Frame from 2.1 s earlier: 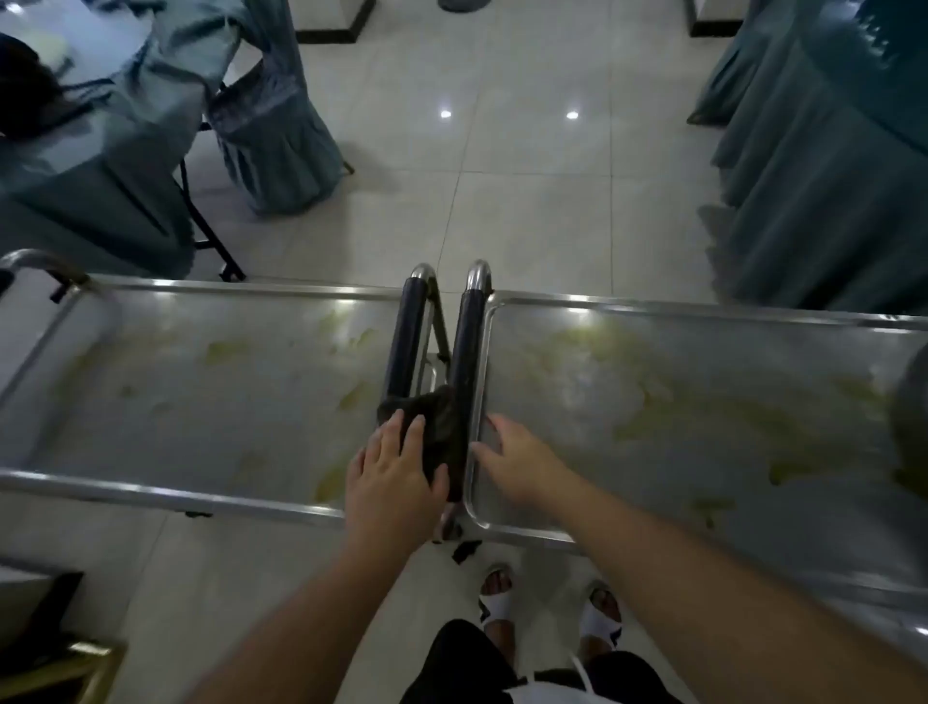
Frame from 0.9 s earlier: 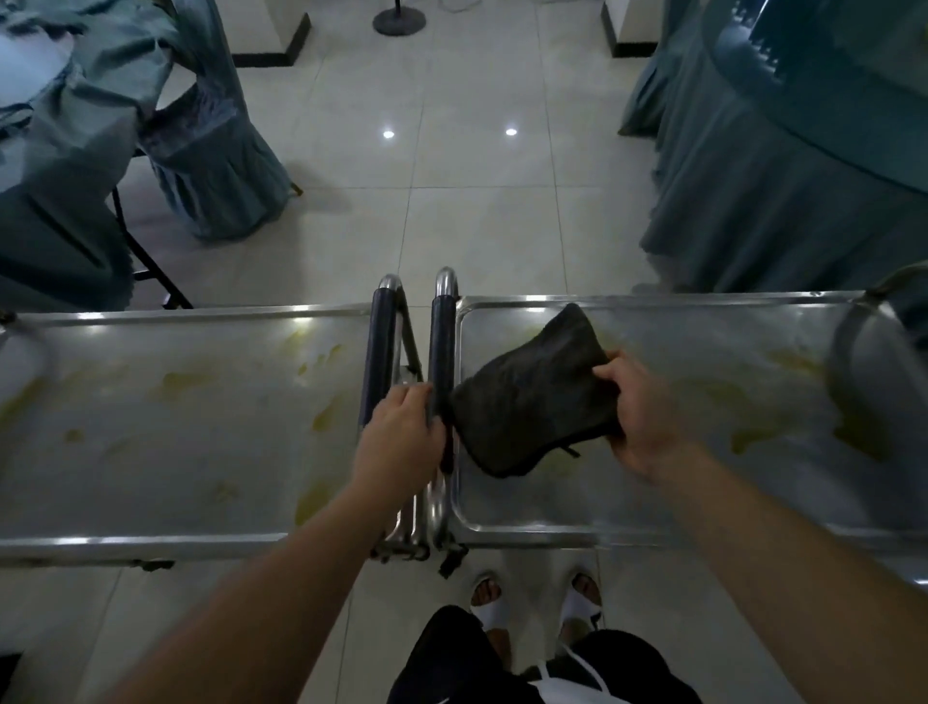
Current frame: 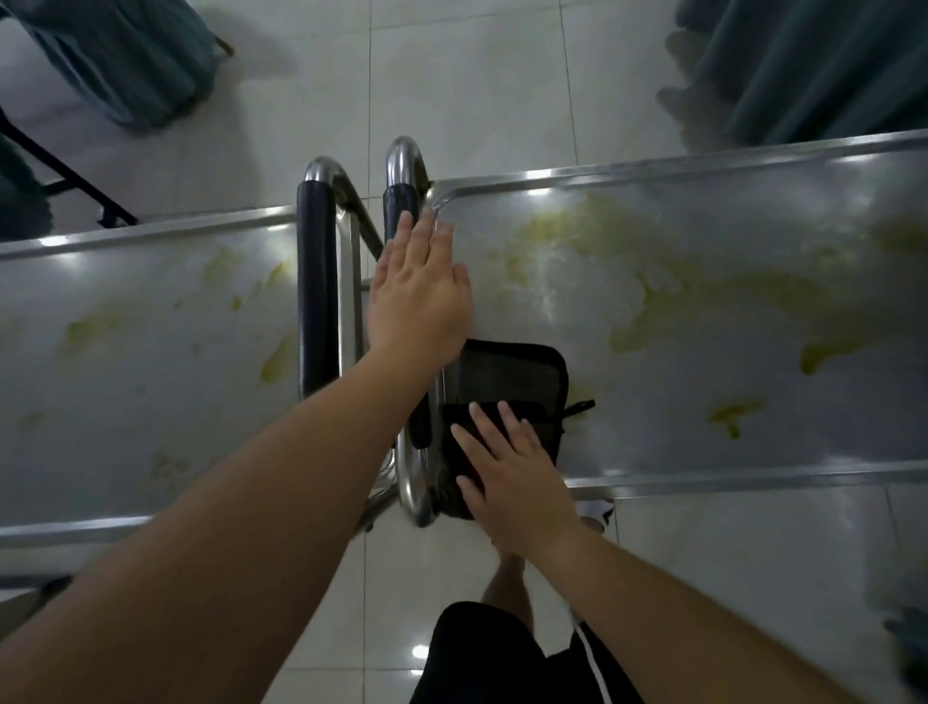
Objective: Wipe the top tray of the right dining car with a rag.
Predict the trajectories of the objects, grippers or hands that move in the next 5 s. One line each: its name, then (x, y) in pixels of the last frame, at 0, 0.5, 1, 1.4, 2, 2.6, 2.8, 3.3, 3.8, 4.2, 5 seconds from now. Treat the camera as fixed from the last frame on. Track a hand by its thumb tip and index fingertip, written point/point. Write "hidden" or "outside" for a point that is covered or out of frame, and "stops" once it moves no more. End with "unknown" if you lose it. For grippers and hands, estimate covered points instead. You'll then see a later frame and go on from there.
dark folded rag: (502, 418) (489, 315) (500, 222) (565, 399) (581, 226) (616, 360) (652, 413) (651, 212) (698, 312) (734, 376) (758, 293)
left hand: (456, 259)/(437, 211) (448, 248)/(413, 205) (453, 253)/(416, 209) (456, 253)/(418, 207) (463, 260)/(417, 212) (467, 259)/(420, 212) (465, 258)/(421, 213) (458, 263)/(416, 214) (470, 261)/(427, 212) (470, 261)/(421, 215) (462, 259)/(420, 215)
right hand: (463, 477)/(461, 429) (448, 362)/(452, 308) (455, 249)/(454, 212) (529, 445)/(523, 394) (545, 253)/(544, 212) (577, 402)/(572, 353) (616, 461)/(607, 409) (614, 239)/(607, 199) (661, 356)/(649, 310) (702, 416)/(681, 369) (717, 334)/(709, 289)

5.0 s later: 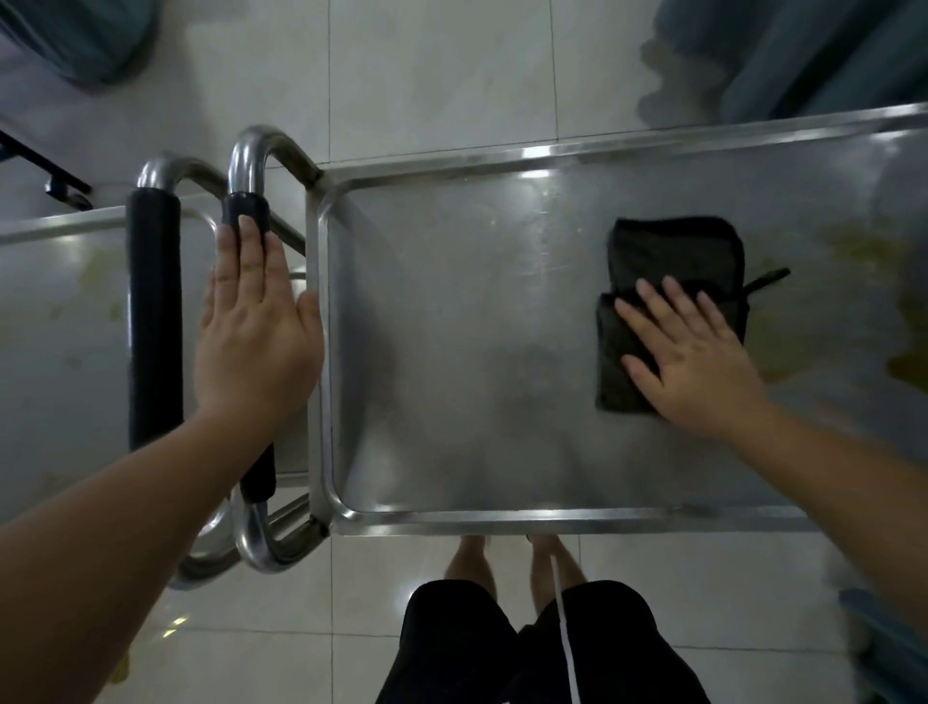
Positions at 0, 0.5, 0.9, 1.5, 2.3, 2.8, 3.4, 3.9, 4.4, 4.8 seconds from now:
dark folded rag: (673, 314) (693, 437) (459, 438) (647, 373) (448, 329) (533, 244) (572, 184) (412, 198) (382, 380) (533, 434)
left hand: (307, 287)/(258, 233) (301, 302)/(262, 238) (302, 304)/(274, 239) (300, 296)/(272, 235) (297, 299)/(275, 238) (299, 299)/(275, 242) (301, 301)/(280, 245) (296, 304)/(272, 244) (299, 303)/(279, 244) (296, 307)/(281, 244)
right hand: (630, 356)/(628, 301) (650, 473)/(651, 414) (412, 479)/(418, 421) (600, 392)/(614, 345) (418, 370)/(409, 317) (469, 252)/(512, 214) (522, 209)/(545, 157) (364, 205)/(381, 155) (344, 438)/(338, 380) (498, 475)/(493, 417)

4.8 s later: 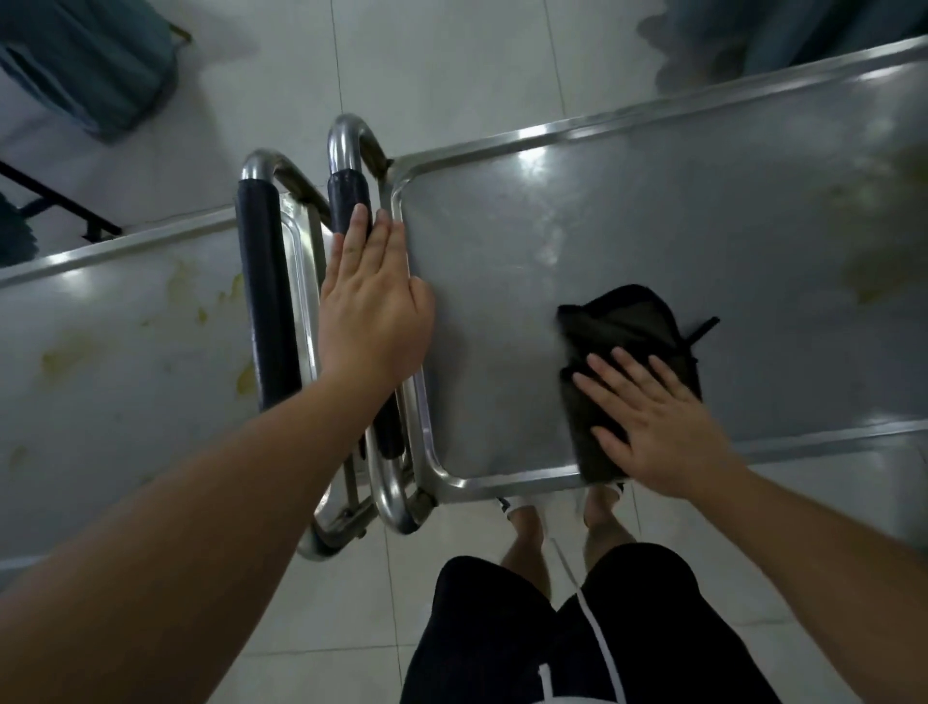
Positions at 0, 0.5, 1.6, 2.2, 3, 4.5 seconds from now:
dark folded rag: (629, 383) (739, 366) outside outside outside (738, 115)
left hand: (410, 270)/(385, 215) (463, 302)/(462, 247) (684, 285)/(656, 242) (680, 288)/(653, 243) (675, 291)/(649, 246) (674, 291)/(646, 247)
right hand: (598, 428)/(584, 373) (691, 401)/(686, 343) (905, 365)/(888, 308) (898, 294)/outside outside (708, 131)/(689, 82)

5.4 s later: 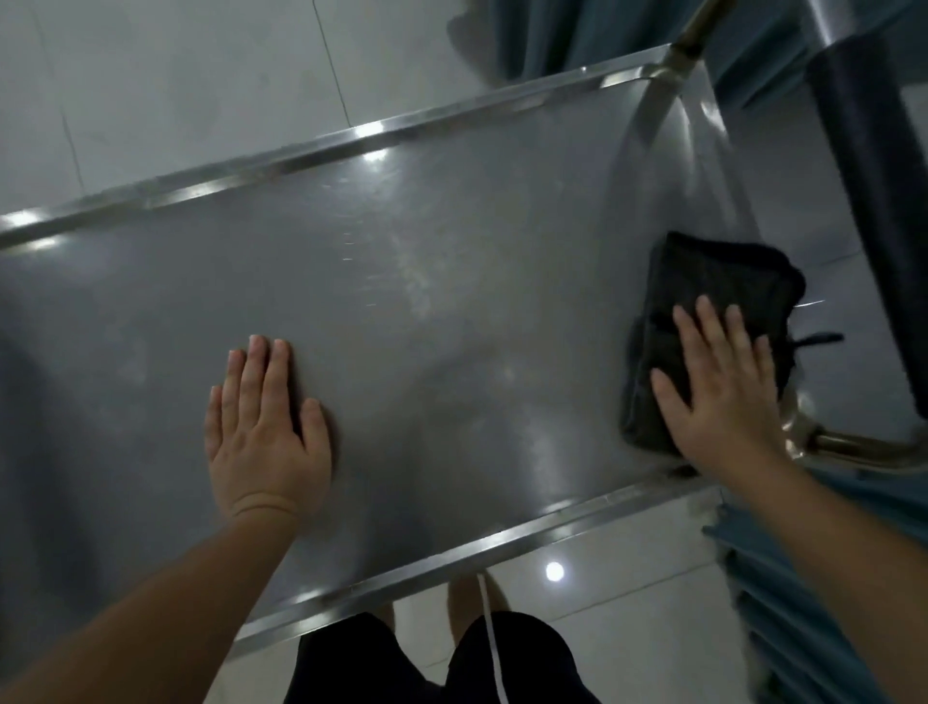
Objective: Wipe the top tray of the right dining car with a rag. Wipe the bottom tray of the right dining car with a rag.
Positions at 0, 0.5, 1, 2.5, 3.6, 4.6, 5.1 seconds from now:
dark folded rag: (710, 343) (581, 252) (543, 193) (472, 495) (376, 497) (348, 604) outside
left hand: (303, 401)/(267, 343) (299, 400)/(261, 342) (297, 396)/(258, 339) (296, 396)/(258, 340) (239, 406)/(239, 337) outside/(131, 624) outside
right hand: (662, 372)/(687, 311) (530, 288)/(542, 225) (491, 233)/(502, 170) (422, 539)/(432, 495) (333, 565)/(335, 487) (348, 668)/(336, 633) outside

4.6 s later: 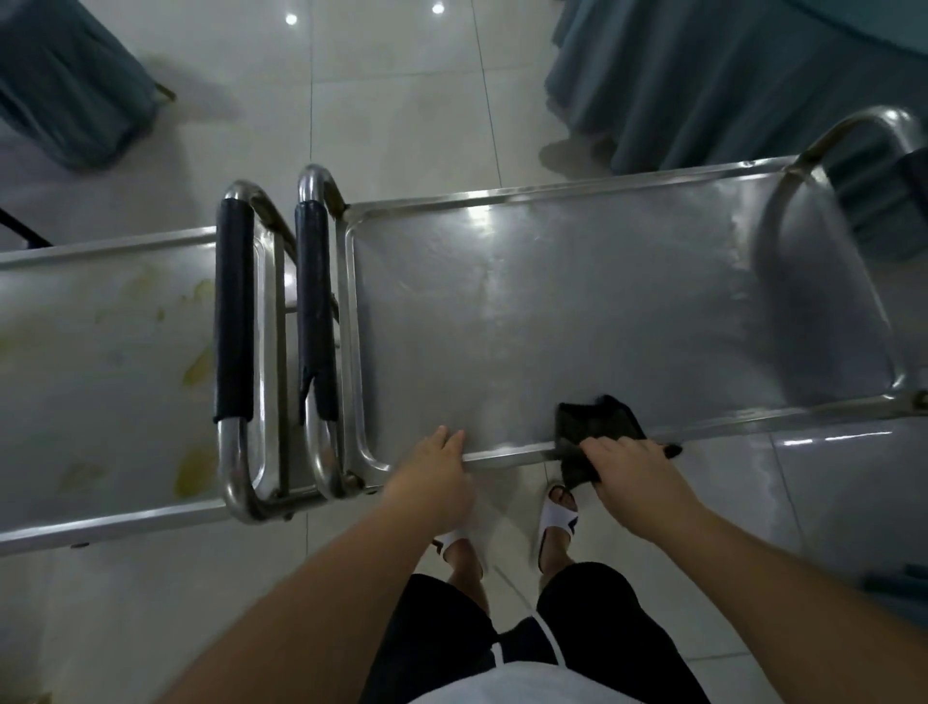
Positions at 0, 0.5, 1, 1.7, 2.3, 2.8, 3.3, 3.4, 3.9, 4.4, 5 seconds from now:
dark folded rag: (600, 437) (576, 519) (622, 596) (526, 592) (498, 498) (433, 440) (407, 450) (410, 452) (431, 442) (586, 413) (413, 412)
left hand: (462, 472)/(457, 427) (476, 549)/(468, 495) (505, 669)/(489, 614) (426, 647)/(419, 600) (419, 546)/(402, 521) (394, 475)/(386, 473) (385, 462)/(384, 466) (384, 464)/(384, 464) (383, 463)/(389, 471) (384, 464)/(383, 472) (383, 464)/(378, 465)
right hand: (597, 479)/(587, 458) (584, 517)/(564, 495) (654, 604)/(618, 572) (549, 609)/(529, 576) (512, 510)/(500, 481) (445, 444)/(436, 426) (403, 461)/(400, 444) (402, 450)/(405, 456) (414, 455)/(410, 428) (574, 411)/(586, 391) (388, 420)/(396, 387)

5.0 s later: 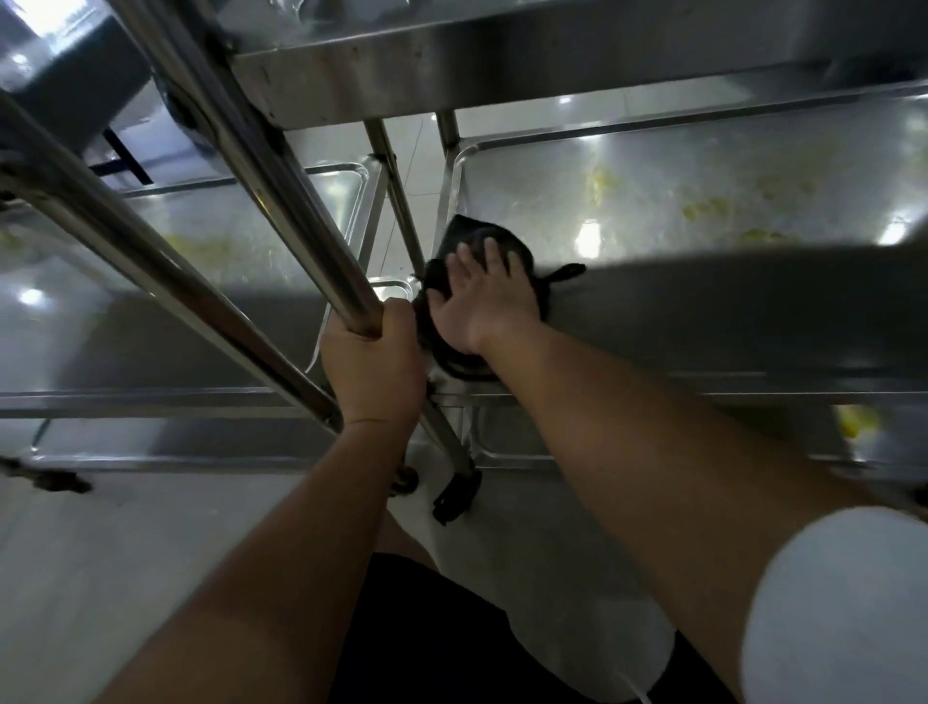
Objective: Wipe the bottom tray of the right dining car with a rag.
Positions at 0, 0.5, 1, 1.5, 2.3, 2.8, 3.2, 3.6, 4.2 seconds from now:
dark folded rag: (481, 296) (730, 264) (528, 261) (478, 326) (743, 329) (815, 322) outside outside outside
left hand: (395, 306)/(393, 334) (398, 307)/(397, 331) (395, 308)/(387, 333) (394, 305)/(389, 327) (465, 433)/(434, 439) (726, 361)/(710, 337) (795, 332)/(757, 294) (802, 339)/(754, 290) (805, 342)/(757, 288)
right hand: (434, 289)/(459, 251) (691, 244)/(719, 216) (482, 259)/(511, 227) (433, 346)/(424, 304) (696, 333)/(691, 283) (782, 320)/(770, 274) outside/(926, 265) outside outside

